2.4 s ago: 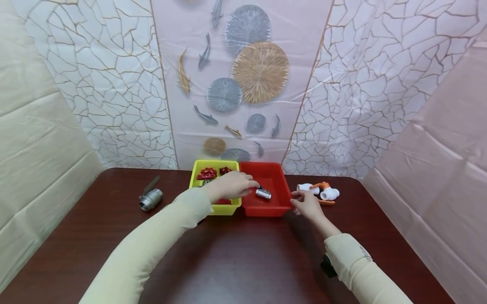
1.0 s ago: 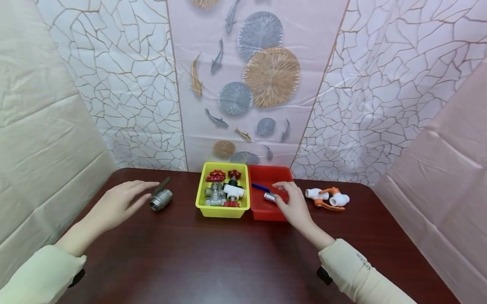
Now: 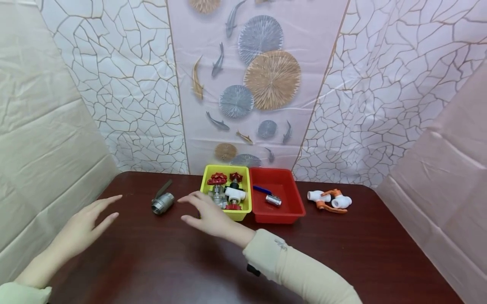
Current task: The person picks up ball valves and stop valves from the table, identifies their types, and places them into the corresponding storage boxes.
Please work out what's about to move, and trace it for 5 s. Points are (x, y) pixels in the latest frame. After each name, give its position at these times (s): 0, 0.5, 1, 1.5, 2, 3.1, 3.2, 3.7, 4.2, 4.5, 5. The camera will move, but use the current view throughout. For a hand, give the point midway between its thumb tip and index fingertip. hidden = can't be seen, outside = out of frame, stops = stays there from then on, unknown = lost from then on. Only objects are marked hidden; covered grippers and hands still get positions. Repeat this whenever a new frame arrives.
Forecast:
large steel ball valve with dark lever: (163, 202) (163, 202) (159, 201) (158, 202) (157, 207) (172, 193) (176, 192) (204, 189) (237, 182) (252, 181) (269, 184)
left hand: (128, 203) (120, 199) (121, 201) (122, 205) (124, 209) (139, 213) (141, 213) (157, 213) (181, 206) (197, 200) (225, 196)
right hand: (186, 208) (160, 208) (155, 208) (160, 207) (162, 212) (172, 197) (176, 196) (204, 191) (235, 184) (250, 182) (268, 185)

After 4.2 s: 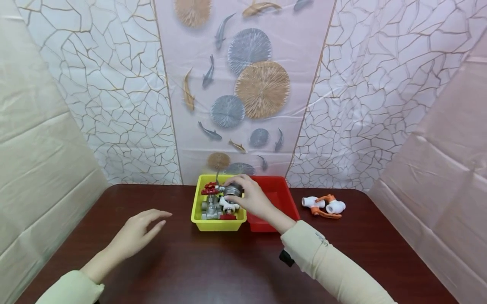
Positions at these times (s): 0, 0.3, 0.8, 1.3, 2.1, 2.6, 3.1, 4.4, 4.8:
large steel ball valve with dark lever: (231, 190) (245, 188) (263, 192) (274, 193) (278, 198) (278, 200) (278, 203) (274, 206) (272, 207)
left hand: (174, 217) (190, 211) (219, 205) (245, 202) (257, 199) stops
right hand: (229, 192) (244, 189) (262, 192) (273, 194) (277, 198) (277, 200) (277, 204) (276, 212) (273, 211)

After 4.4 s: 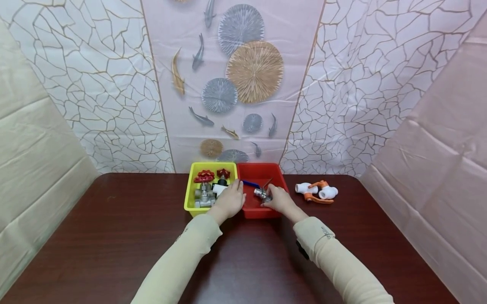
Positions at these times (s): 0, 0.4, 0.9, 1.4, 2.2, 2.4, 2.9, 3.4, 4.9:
left hand: (249, 187) (249, 187) (249, 187) (249, 187) (254, 186) (263, 185) (300, 184) (317, 189) (317, 198)
right hand: (269, 199) (266, 199) (265, 197) (266, 195) (281, 186) (297, 185) (331, 194) (352, 203) (350, 212)

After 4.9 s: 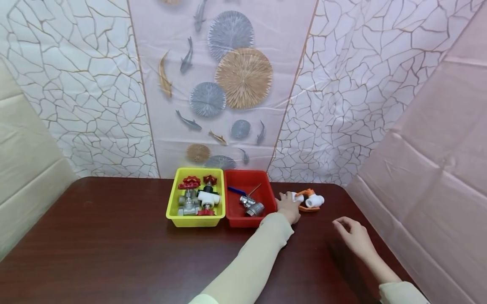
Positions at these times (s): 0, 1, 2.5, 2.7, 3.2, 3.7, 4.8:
white plastic ball valve with orange lever: (298, 199) (305, 221) (304, 246) (300, 250) (287, 251) (274, 250) (235, 242)
left hand: (304, 206) (306, 225) (305, 239) (303, 241) (290, 242) (275, 242) (238, 239)
right hand: (336, 221) (333, 218) (335, 209) (333, 209) (324, 211) (306, 205) (283, 199)

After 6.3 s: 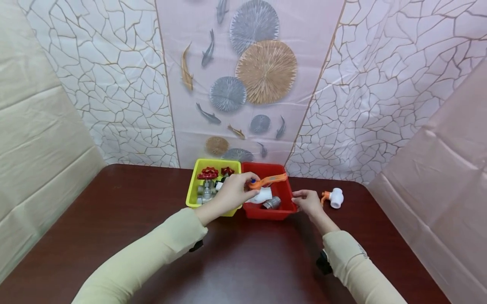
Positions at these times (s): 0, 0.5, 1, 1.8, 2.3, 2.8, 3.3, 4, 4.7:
white plastic ball valve with orange lever: (262, 191) (266, 180) (262, 178) (257, 185) (259, 189) (259, 190) (255, 196) stops
left hand: (265, 186) (270, 174) (266, 173) (262, 178) (262, 180) (265, 184) (264, 187) (266, 188) (261, 193)

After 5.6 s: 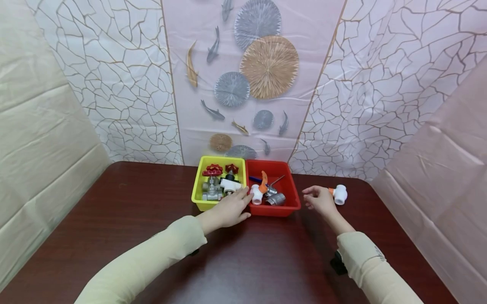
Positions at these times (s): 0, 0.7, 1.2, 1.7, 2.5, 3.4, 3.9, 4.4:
left hand: (257, 203) (252, 210) (252, 209) (252, 206) (250, 208) stops
right hand: (308, 194) (323, 195) (334, 196) (341, 196) (348, 191) (340, 193) stops

